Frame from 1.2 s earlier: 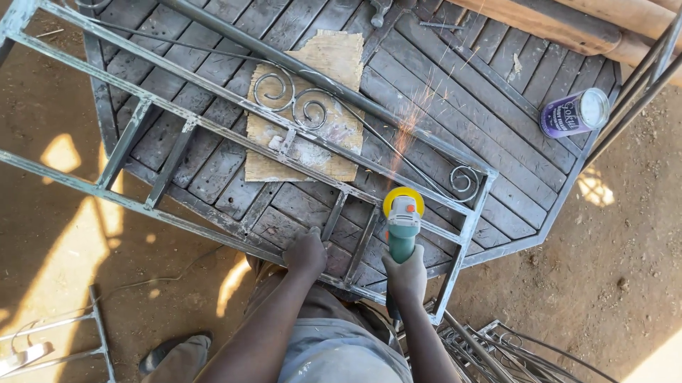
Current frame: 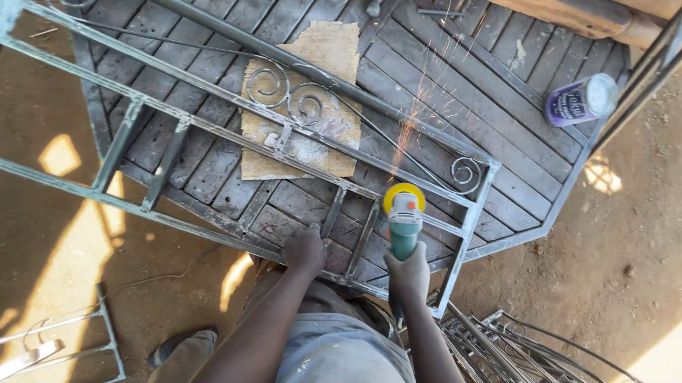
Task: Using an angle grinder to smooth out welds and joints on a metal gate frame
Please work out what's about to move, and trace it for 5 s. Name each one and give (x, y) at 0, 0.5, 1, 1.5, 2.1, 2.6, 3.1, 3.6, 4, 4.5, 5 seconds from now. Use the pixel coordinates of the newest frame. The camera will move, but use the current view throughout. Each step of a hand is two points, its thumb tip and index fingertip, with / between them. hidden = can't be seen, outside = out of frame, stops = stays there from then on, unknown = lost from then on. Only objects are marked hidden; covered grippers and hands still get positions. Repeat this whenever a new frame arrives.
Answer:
teal angle grinder with yellow disc: (404, 220) (404, 216) (401, 217) (400, 212) (409, 209) (394, 210) (385, 205) (348, 217) (340, 257) stops
left hand: (325, 239)/(316, 234) (323, 237)/(317, 235) (325, 239)/(317, 237) (322, 239)/(317, 238) (326, 240)/(317, 236) (324, 242)/(318, 239) (324, 246)/(314, 245) (249, 244)/(235, 251) (247, 239)/(233, 245) (246, 237)/(240, 245) (246, 237)/(249, 255)
right hand: (385, 253)/(406, 250) (385, 249)/(407, 246) (386, 250)/(406, 247) (385, 247)/(405, 241) (394, 242)/(415, 235) (383, 246)/(404, 237) (374, 241)/(396, 228) (353, 254)/(369, 239) (352, 298)/(366, 277) (345, 300)/(360, 280) (343, 302)/(360, 289)

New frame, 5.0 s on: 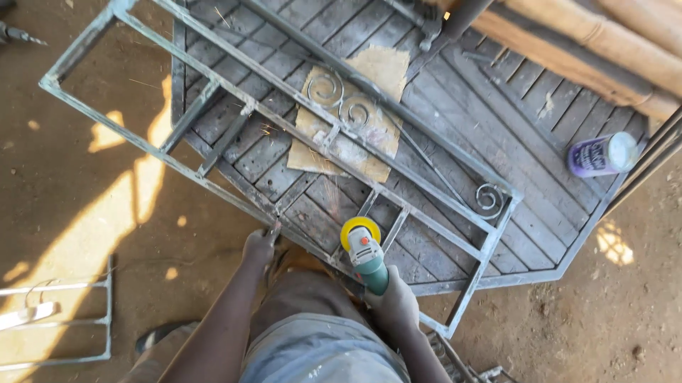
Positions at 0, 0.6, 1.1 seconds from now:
teal angle grinder with yellow disc: (365, 254) (357, 262) (353, 265)
left hand: (278, 223)/(276, 243) (376, 320)/(357, 311) (383, 279)/(384, 299)

